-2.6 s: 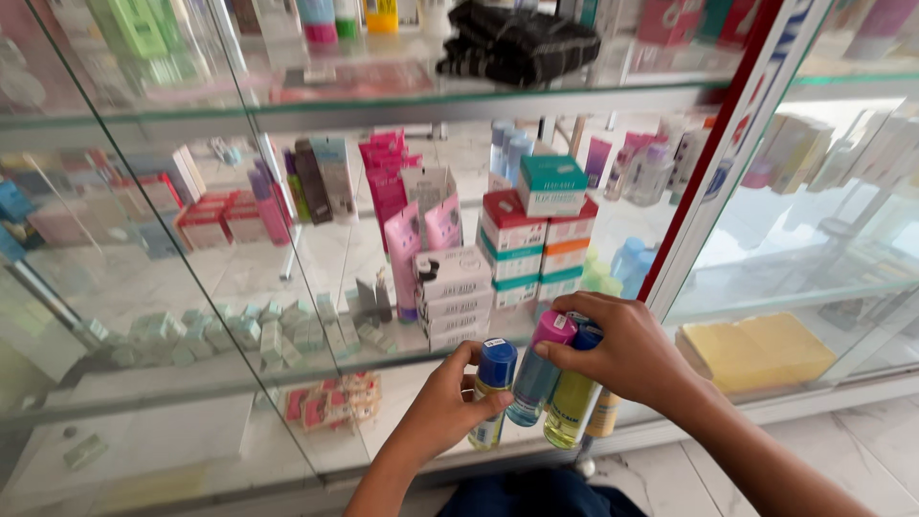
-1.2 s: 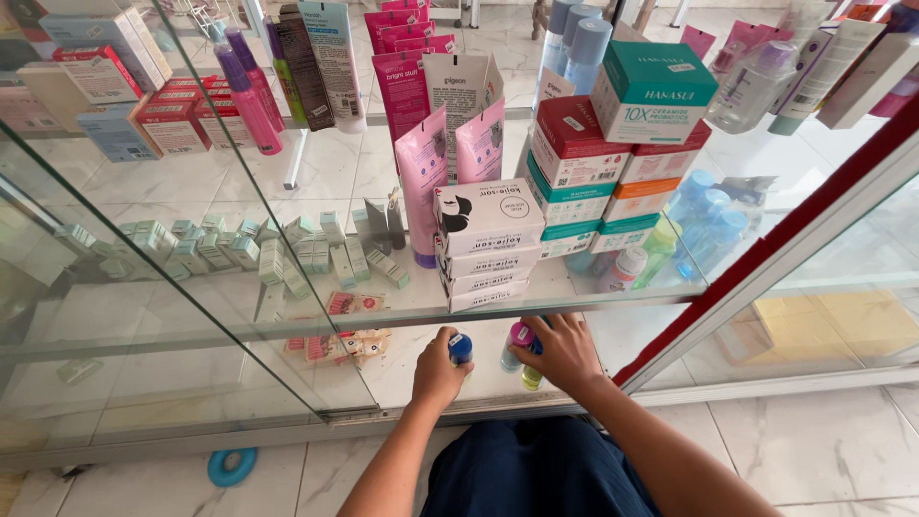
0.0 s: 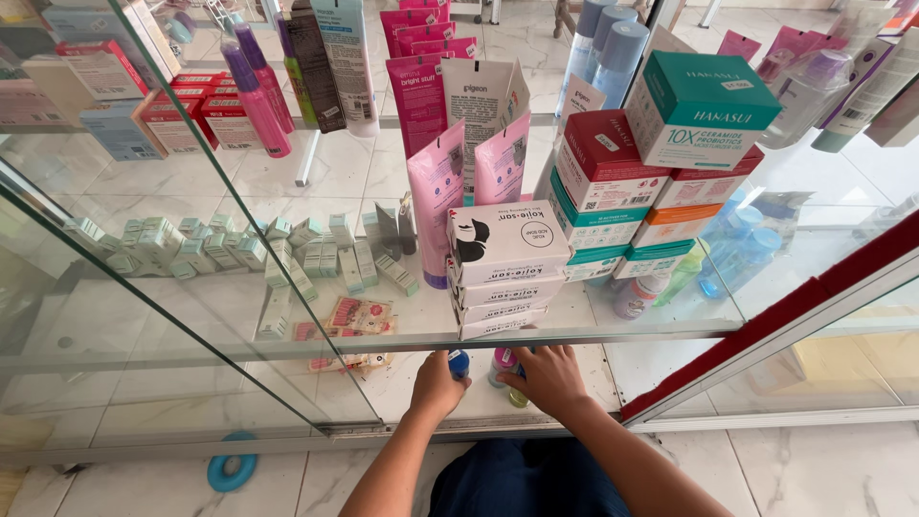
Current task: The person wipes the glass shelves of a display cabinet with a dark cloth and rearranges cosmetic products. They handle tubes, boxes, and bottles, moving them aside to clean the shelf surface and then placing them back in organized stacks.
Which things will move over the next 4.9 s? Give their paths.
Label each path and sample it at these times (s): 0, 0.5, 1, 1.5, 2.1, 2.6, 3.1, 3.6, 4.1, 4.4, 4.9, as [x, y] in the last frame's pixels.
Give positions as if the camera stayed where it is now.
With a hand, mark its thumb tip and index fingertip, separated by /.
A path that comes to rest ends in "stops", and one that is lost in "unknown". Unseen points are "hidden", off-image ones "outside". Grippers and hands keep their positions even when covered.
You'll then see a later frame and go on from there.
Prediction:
bunch of small bottles with colored caps: [510, 373] [513, 377] [517, 380] [540, 391] hidden hidden hidden hidden hidden hidden hidden
left hand: [468, 381]/[451, 348] [475, 393]/[449, 349] [485, 382]/[459, 328] [531, 458]/[506, 411] unknown
right hand: [500, 379]/[510, 337] [507, 401]/[516, 345] [509, 408]/[515, 337] [575, 454]/[559, 389] unknown

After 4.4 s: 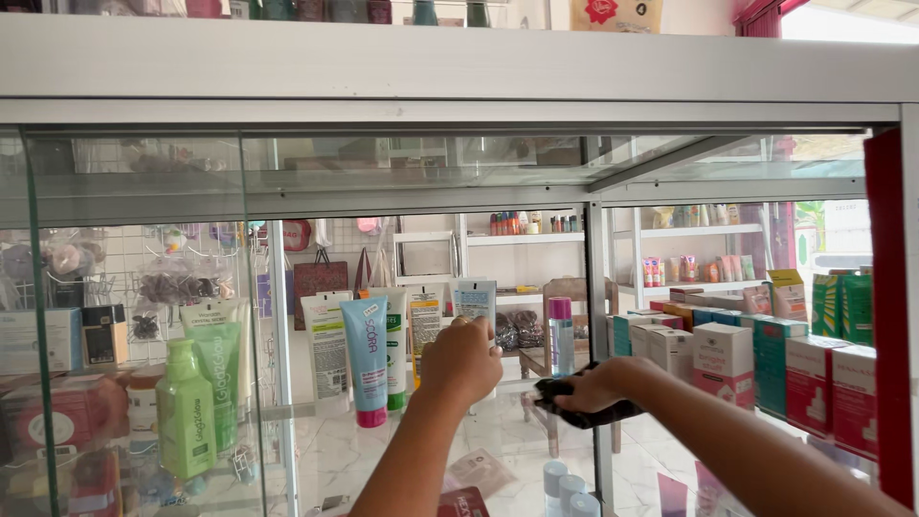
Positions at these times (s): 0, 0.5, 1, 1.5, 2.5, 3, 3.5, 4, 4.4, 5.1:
black checked cloth: [582, 399] [526, 437] [654, 423] [629, 409] [612, 405] [613, 418] [576, 411] [525, 377] [575, 392] [580, 405]
clear bottle with pink cap: [560, 337] [560, 337] [560, 337] [560, 337] [561, 330] [515, 319] [487, 328] [472, 343] [467, 344] [475, 347]
left hand: [497, 352]/[487, 338] [497, 352]/[491, 345] [529, 366]/[514, 353] [572, 350]/[542, 331] [574, 301]/[559, 280] [524, 283]/[507, 265] [493, 290]/[477, 263] [477, 300]/[465, 280] [468, 303]/[451, 278] [467, 307]/[452, 284]
right hand: [553, 404]/[557, 383] [515, 464]/[492, 429] [643, 441]/[627, 409] [617, 419]/[602, 407] [605, 413]/[595, 406] [600, 432]/[576, 413] [564, 428]/[554, 396] [525, 389]/[511, 372] [564, 403]/[557, 391] [549, 411]/[547, 391]

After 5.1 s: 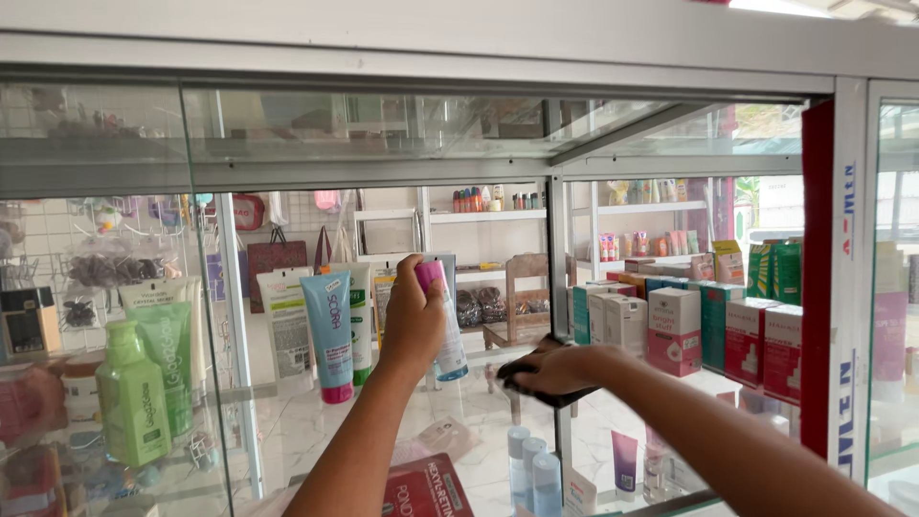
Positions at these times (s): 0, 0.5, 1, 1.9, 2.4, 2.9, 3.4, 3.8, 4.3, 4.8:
black checked cloth: [543, 373] [594, 458] [556, 415] [524, 370] [541, 351] [569, 390] [430, 403] [498, 396] [536, 435] [624, 397]
clear bottle with pink cap: [442, 322] [449, 327] [452, 327] [444, 326] [432, 323] [423, 306] [410, 288] [417, 309] [433, 310] [430, 305]
left hand: [435, 280]/[420, 258] [442, 284]/[426, 262] [443, 284]/[427, 260] [438, 286]/[421, 262] [427, 283]/[410, 260] [412, 267]/[385, 251] [415, 256]/[388, 233] [414, 262]/[391, 242] stops
right hand: [514, 380]/[512, 362] [581, 468]/[557, 439] [529, 425]/[527, 410] [513, 384]/[498, 363] [520, 359]/[525, 347] [551, 415]/[535, 383] [371, 429]/[365, 415] [477, 410]/[468, 389] [529, 456]/[512, 438] [609, 415]/[604, 407]

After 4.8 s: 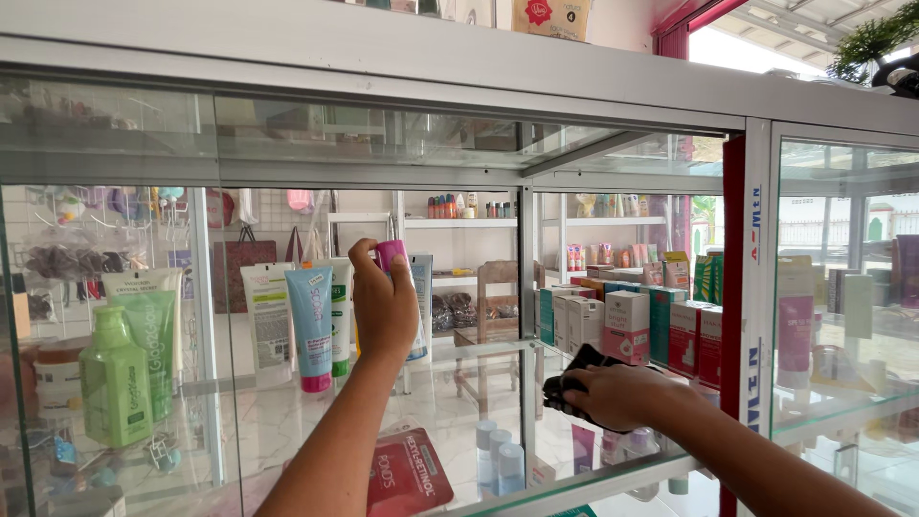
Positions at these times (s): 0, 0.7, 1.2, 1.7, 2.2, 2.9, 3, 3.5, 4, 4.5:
black checked cloth: [582, 388] [513, 357] [468, 371] [528, 425] [599, 446] outside outside outside outside outside
clear bottle with pink cap: [405, 302] [385, 296] [367, 297] [387, 303] [464, 289] outside outside outside outside outside
left hand: [396, 258]/[376, 244] [379, 257]/[360, 243] [360, 250]/[342, 240] [378, 259]/[362, 245] [456, 230]/[434, 214] outside outside outside outside outside
right hand: [568, 404]/[564, 398] [492, 361]/[497, 348] [441, 374]/[444, 365] [511, 446]/[475, 418] [579, 452]/[560, 438] outside outside outside outside outside

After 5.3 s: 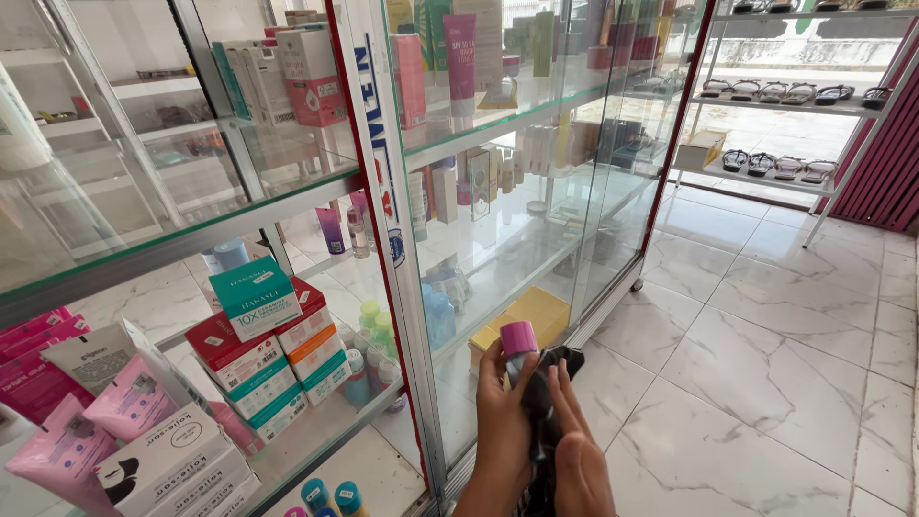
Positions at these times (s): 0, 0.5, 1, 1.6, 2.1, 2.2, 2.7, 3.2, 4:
black checked cloth: [549, 424] [542, 382] [530, 363] [540, 404] [531, 374] [544, 405] [544, 424] [528, 425] [530, 427]
clear bottle with pink cap: [524, 373] [546, 406] [529, 405] [529, 383] [530, 407] [528, 408] [521, 377] [505, 349] [503, 351]
left hand: [525, 352]/[517, 338] [533, 360]/[524, 335] [507, 359]/[526, 343] [520, 351]/[510, 328] [523, 371]/[529, 359] [531, 377]/[530, 364] [515, 355]/[507, 341] [488, 337]/[504, 322] [493, 327]/[489, 315]
right hand: [573, 418]/[555, 371] [553, 344]/[551, 306] [532, 365]/[524, 325] [551, 376]/[549, 340] [525, 354]/[519, 320] [522, 340]/[512, 327] [539, 317]/[515, 329] [521, 378]/[531, 326] [517, 302]/[509, 285]

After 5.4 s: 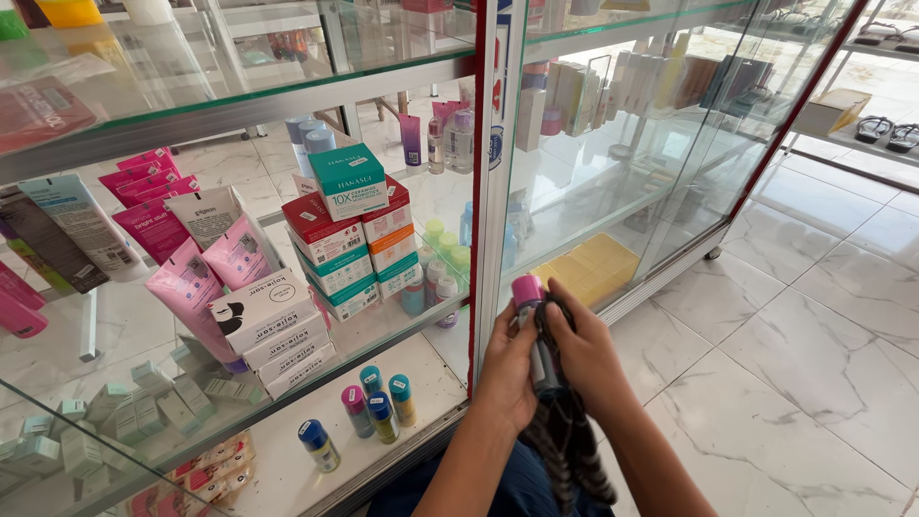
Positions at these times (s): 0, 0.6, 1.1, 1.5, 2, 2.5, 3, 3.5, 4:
black checked cloth: [563, 409] [550, 396] [551, 410] [558, 316] [405, 189] [370, 86] [331, 33] [370, 58] [358, 71]
clear bottle with pink cap: [538, 337] [539, 341] [537, 349] [516, 313] [286, 189] outside outside outside outside
left hand: [529, 316]/[527, 299] [516, 301]/[522, 290] [515, 318]/[546, 313] [500, 280]/[501, 254] [274, 124]/[227, 57] outside outside outside outside
right hand: [551, 309]/[550, 283] [537, 289]/[534, 266] [547, 328]/[547, 295] [550, 225]/[539, 214] [412, 78]/[410, 52] outside outside outside/[346, 3] [313, 15]/[344, 34]

